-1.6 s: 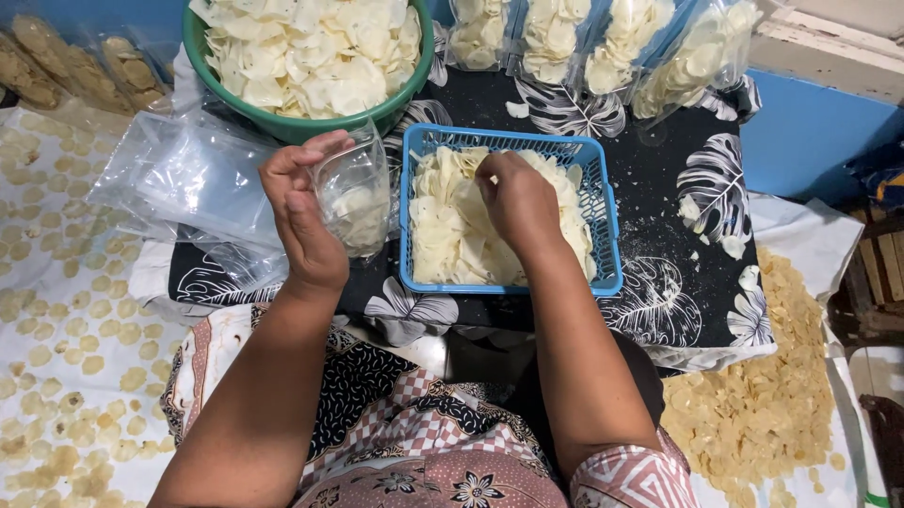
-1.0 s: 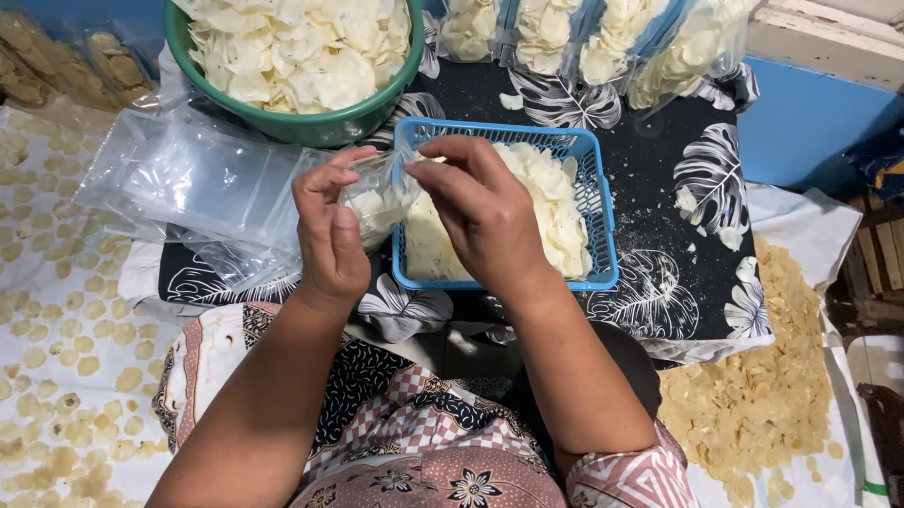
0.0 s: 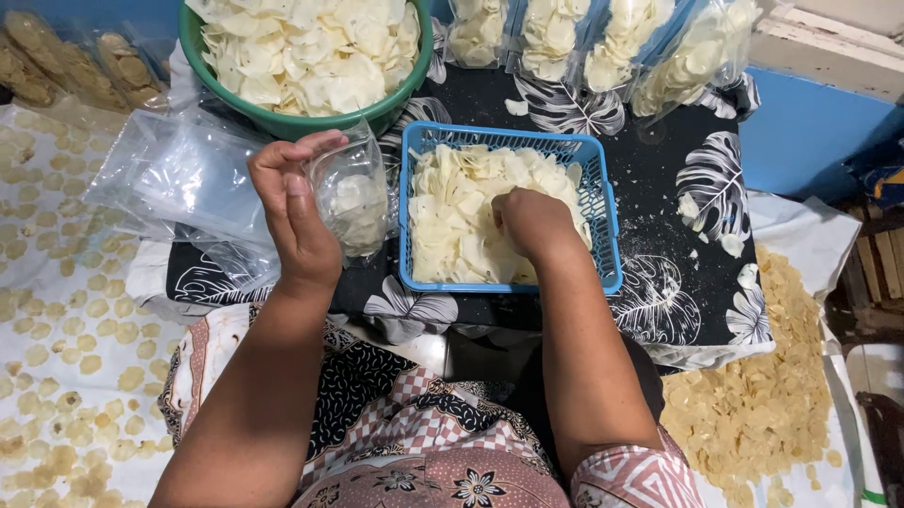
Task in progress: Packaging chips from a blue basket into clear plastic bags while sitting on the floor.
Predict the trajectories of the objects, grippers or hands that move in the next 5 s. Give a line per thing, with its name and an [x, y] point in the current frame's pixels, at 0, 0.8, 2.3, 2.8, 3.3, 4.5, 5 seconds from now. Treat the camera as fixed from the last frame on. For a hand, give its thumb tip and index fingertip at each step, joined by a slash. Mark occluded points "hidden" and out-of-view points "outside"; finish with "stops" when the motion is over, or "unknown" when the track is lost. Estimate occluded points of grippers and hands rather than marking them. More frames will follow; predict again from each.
clear plastic bag of chips: [350, 195] [370, 198] [344, 199] [356, 196] [371, 202] [383, 201] [384, 198]
left hand: [288, 177]/[306, 157] [329, 194]/[340, 177] [284, 165]/[298, 146] [311, 180]/[320, 160] [340, 194]/[349, 171] [350, 196]/[357, 170] [408, 268]/[341, 120]
right hand: [505, 224]/[505, 220] [419, 154]/[422, 152] [512, 227]/[503, 217] [475, 202]/[474, 181] [437, 185]/[427, 154] [440, 185]/[426, 180] [424, 202]/[424, 205]

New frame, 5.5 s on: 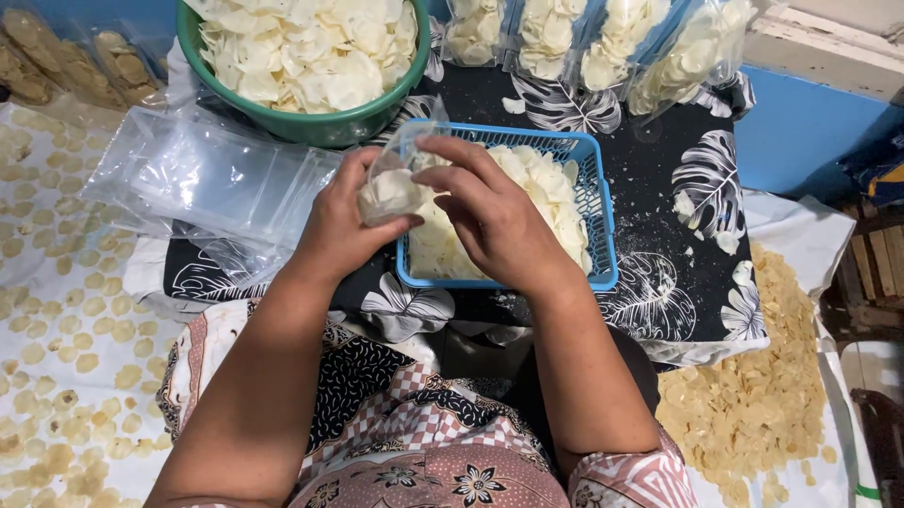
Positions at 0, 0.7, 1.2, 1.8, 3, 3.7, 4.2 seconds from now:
clear plastic bag of chips: [395, 178] [402, 178] [365, 157] [387, 158] [404, 166] [409, 169] [408, 172]
left hand: [418, 231]/[386, 162] [423, 262]/[375, 123] [406, 204]/[333, 107] [422, 206]/[366, 122] [430, 221]/[377, 128] [432, 227]/[382, 132] [431, 228]/[382, 134]
right hand: [440, 190]/[419, 180] [435, 199]/[417, 142] [478, 179]/[460, 154] [559, 172]/[555, 171] [512, 197]/[507, 201] [519, 141]/[504, 127] [516, 188]/[514, 180]

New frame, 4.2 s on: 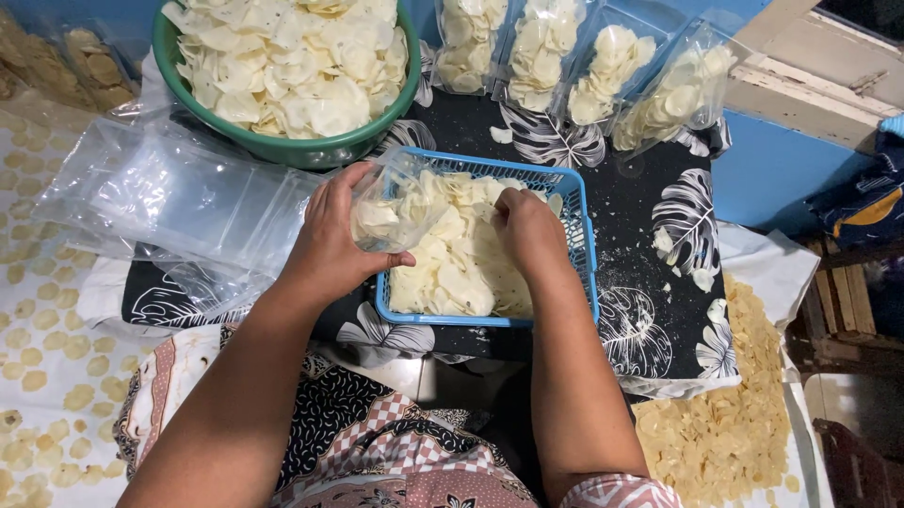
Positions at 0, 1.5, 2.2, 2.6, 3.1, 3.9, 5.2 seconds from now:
clear plastic bag of chips: [394, 206] [395, 207] [393, 207] [396, 206] [393, 206] [372, 192] [355, 189]
left hand: [415, 264]/[368, 166] [417, 263]/[371, 164] [416, 263]/[370, 166] [412, 264]/[368, 167] [414, 263]/[370, 166] [409, 252]/[348, 159] [396, 242]/[334, 153]
right hand: [502, 221]/[501, 213] [510, 187]/[501, 181] [519, 212]/[510, 194] [485, 245]/[471, 202] [509, 190]/[506, 186] [491, 204]/[486, 183] [469, 273]/[465, 265]

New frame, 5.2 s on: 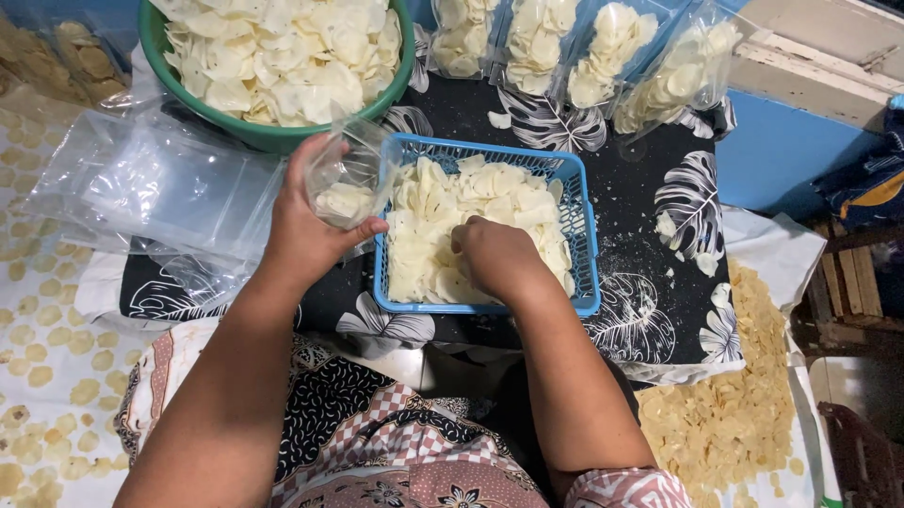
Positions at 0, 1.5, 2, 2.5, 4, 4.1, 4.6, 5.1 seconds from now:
clear plastic bag of chips: [347, 178] [375, 197] [380, 200] [384, 202] stops
pale round chip: hidden hidden hidden hidden hidden hidden [476, 182] [438, 197]
left hand: [391, 231]/[325, 140] [405, 248]/[357, 151] [408, 251]/[364, 155] [406, 253]/[366, 156] stops
right hand: [467, 261]/[463, 253] [505, 242]/[508, 232] [456, 193]/[452, 188] [478, 214]/[469, 203] [460, 246]/[452, 214] [457, 249]/[449, 209] [488, 198]/[489, 183] [462, 199]/[465, 194]

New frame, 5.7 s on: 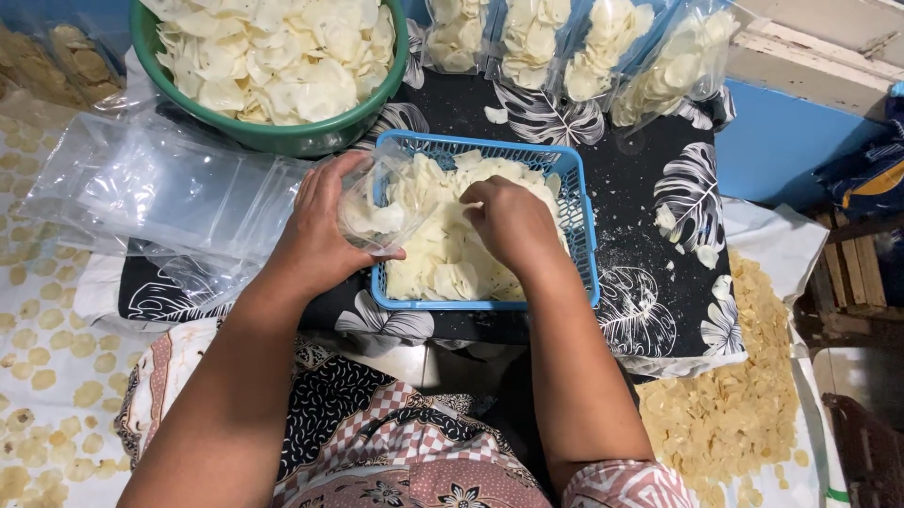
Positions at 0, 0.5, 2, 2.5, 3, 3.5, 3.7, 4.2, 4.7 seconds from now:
clear plastic bag of chips: [381, 205] [383, 203] [381, 202] [268, 189] [296, 242] [326, 234] [331, 241] [279, 185] [360, 180]
left hand: [406, 254]/[364, 153] [407, 254]/[366, 154] [409, 257]/[369, 153] [209, 230]/[198, 99] [213, 229]/[274, 133] [226, 233]/[291, 133] [253, 253]/[328, 138] [237, 174]/[218, 97] [387, 230]/[328, 132]
right hand: [475, 217]/[468, 207] [493, 156]/[485, 156] [422, 199]/[415, 173] [407, 208]/[415, 147] [365, 259]/[335, 233] [384, 217]/[382, 214] [384, 221]/[384, 222] [432, 270]/[419, 213] [452, 245]/[449, 232]

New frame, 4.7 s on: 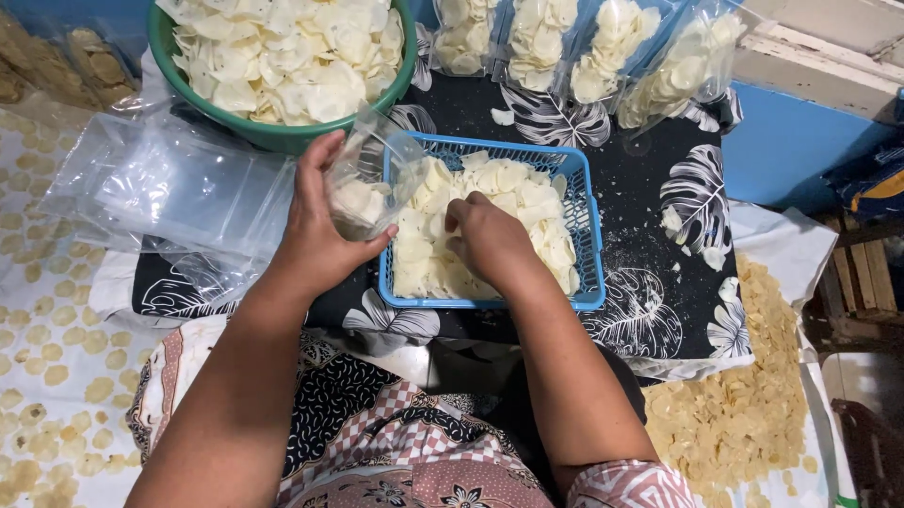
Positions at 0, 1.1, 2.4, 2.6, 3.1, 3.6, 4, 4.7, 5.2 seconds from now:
clear plastic bag of chips: [367, 181] [384, 196] stops
left hand: [394, 229]/[337, 133] [407, 246]/[368, 155] [401, 245]/[359, 155] stops
right hand: [457, 246]/[454, 233] [475, 166]/[459, 157] [447, 182]/[432, 173] [480, 196]/[473, 189] [463, 201]/[456, 193] [503, 143]/[495, 143] [452, 184]/[443, 171] [457, 218]/[449, 207] [500, 159]/[499, 152]

